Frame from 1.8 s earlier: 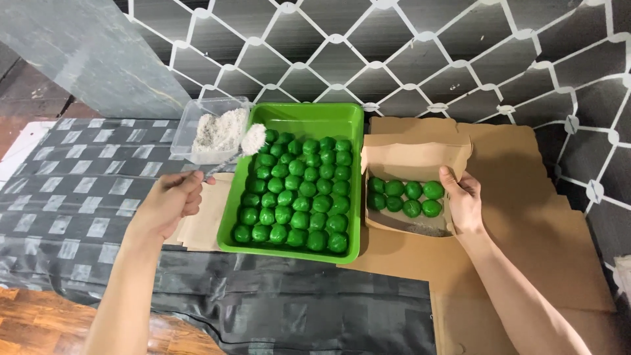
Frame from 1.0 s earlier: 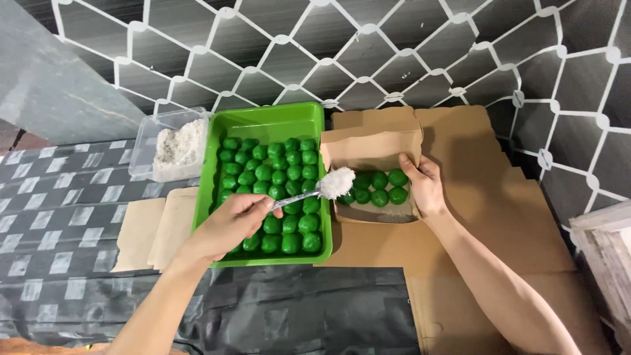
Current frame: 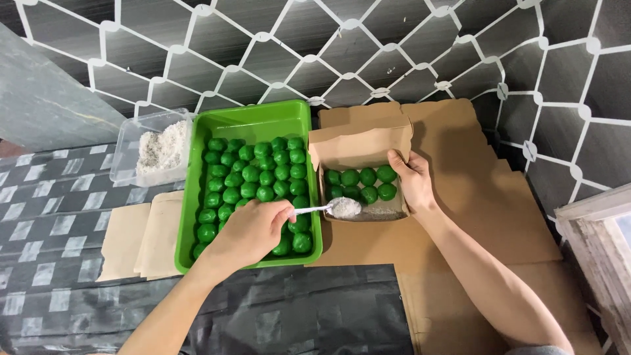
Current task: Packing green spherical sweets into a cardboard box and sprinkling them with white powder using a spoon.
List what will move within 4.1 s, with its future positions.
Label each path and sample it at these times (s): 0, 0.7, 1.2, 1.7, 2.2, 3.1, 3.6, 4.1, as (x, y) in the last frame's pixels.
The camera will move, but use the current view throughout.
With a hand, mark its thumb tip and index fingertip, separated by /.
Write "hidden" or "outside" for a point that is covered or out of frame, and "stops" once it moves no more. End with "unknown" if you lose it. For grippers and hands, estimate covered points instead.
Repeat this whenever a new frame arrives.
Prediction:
metal spoon: (323, 208) (324, 205) (330, 211) (331, 210) (332, 212) (345, 210) (364, 210) (366, 208)
left hand: (288, 212)/(284, 234) (285, 231)/(296, 225) (292, 233)/(304, 228) (284, 229)/(300, 226) (288, 231)/(303, 221) (302, 229)/(321, 216) (324, 229)/(341, 223) (331, 226)/(339, 219)
right hand: (385, 144)/(383, 154) (392, 153)/(391, 161) (394, 155)/(392, 163) (395, 156)/(398, 170) (394, 156)/(395, 167) (393, 155)/(396, 171) (393, 157)/(386, 164) (391, 149)/(410, 164)

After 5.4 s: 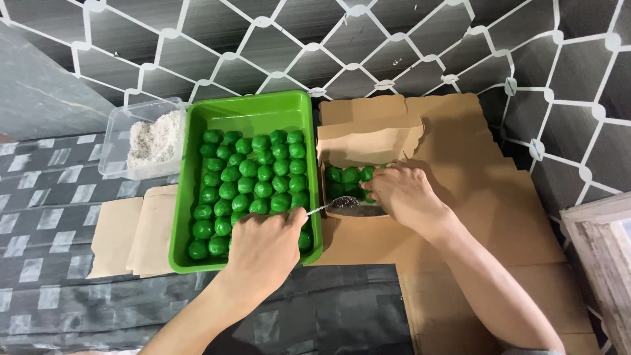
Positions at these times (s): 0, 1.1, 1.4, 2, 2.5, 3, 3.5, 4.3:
left hand: (280, 227)/(290, 222) (278, 228)/(290, 223) (281, 226)/(290, 225) (279, 226)/(289, 226) (282, 227)/(288, 226) (276, 232)/(288, 226) (277, 231)/(292, 218) (293, 221)/(292, 231)
right hand: (377, 190)/(367, 191) (406, 204)/(382, 204) (400, 207)/(379, 205) (435, 205)/(405, 203) (399, 202)/(366, 198) (389, 206)/(361, 202) (412, 197)/(403, 198) (398, 139)/(402, 157)

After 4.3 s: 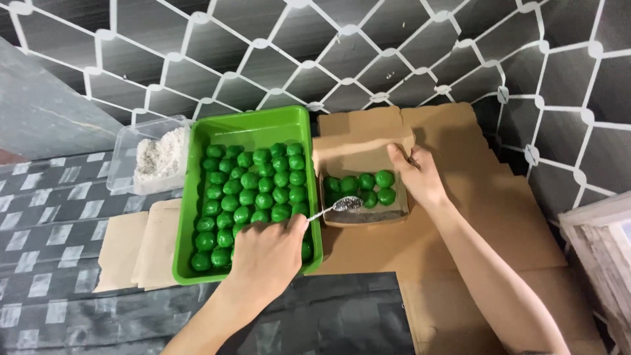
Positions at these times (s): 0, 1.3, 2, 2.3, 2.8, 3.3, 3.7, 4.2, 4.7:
metal spoon: (329, 209) (357, 222) (333, 218) (331, 220) (326, 220) (326, 219) (324, 215) stops
left hand: (291, 229)/(290, 239) (320, 240)/(329, 233) (283, 242)/(297, 239) (283, 243)/(296, 239) (280, 241)/(292, 238) (281, 242)/(293, 240) (278, 239)/(289, 238) (271, 243)/(291, 237) (293, 235)/(298, 227)
right hand: (391, 147)/(396, 165) (396, 158)/(403, 175) (448, 165)/(448, 160) (413, 201)/(391, 207) (413, 207)/(392, 212) (397, 172)/(411, 129) (390, 156)/(385, 159) (391, 157)/(386, 161) (384, 159)/(384, 170)

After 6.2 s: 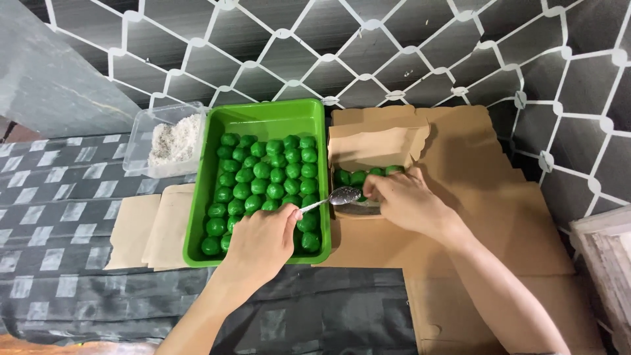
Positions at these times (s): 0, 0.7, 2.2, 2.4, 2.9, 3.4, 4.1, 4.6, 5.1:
metal spoon: (323, 201) (315, 205) (155, 157) stops
left hand: (295, 216)/(291, 227) (273, 225)/(288, 233) (275, 186)/(276, 172) (331, 183)/(313, 160) (324, 173)/(332, 162) (320, 164)/(321, 153) (329, 214)/(337, 179) (341, 217)/(337, 187) (344, 216)/(340, 187)
right hand: (383, 197)/(372, 200) (410, 169)/(404, 164) (401, 160)/(416, 158) (408, 157)/(414, 169) (434, 174)/(413, 154) (415, 161)/(419, 158) (434, 210)/(416, 168) (419, 216)/(412, 176) (413, 213)/(420, 180)

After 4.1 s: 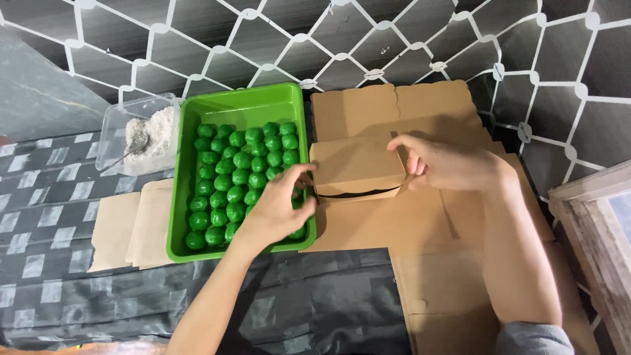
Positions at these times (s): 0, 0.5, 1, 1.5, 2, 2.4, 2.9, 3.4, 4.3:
left hand: (311, 200)/(317, 164) (324, 202)/(319, 172) (327, 201)/(321, 172) (326, 198)/(319, 169) (318, 197)/(318, 173) (316, 198)/(317, 171) (316, 194)/(318, 173) (319, 190)/(320, 178) (147, 103)/(163, 135)
right hand: (415, 189)/(396, 148) (401, 196)/(393, 156) (396, 193)/(401, 159) (397, 187)/(402, 162) (397, 187)/(395, 170) (397, 188)/(395, 170) (398, 189)/(395, 173) (395, 186)/(394, 177) (395, 192)/(386, 185)

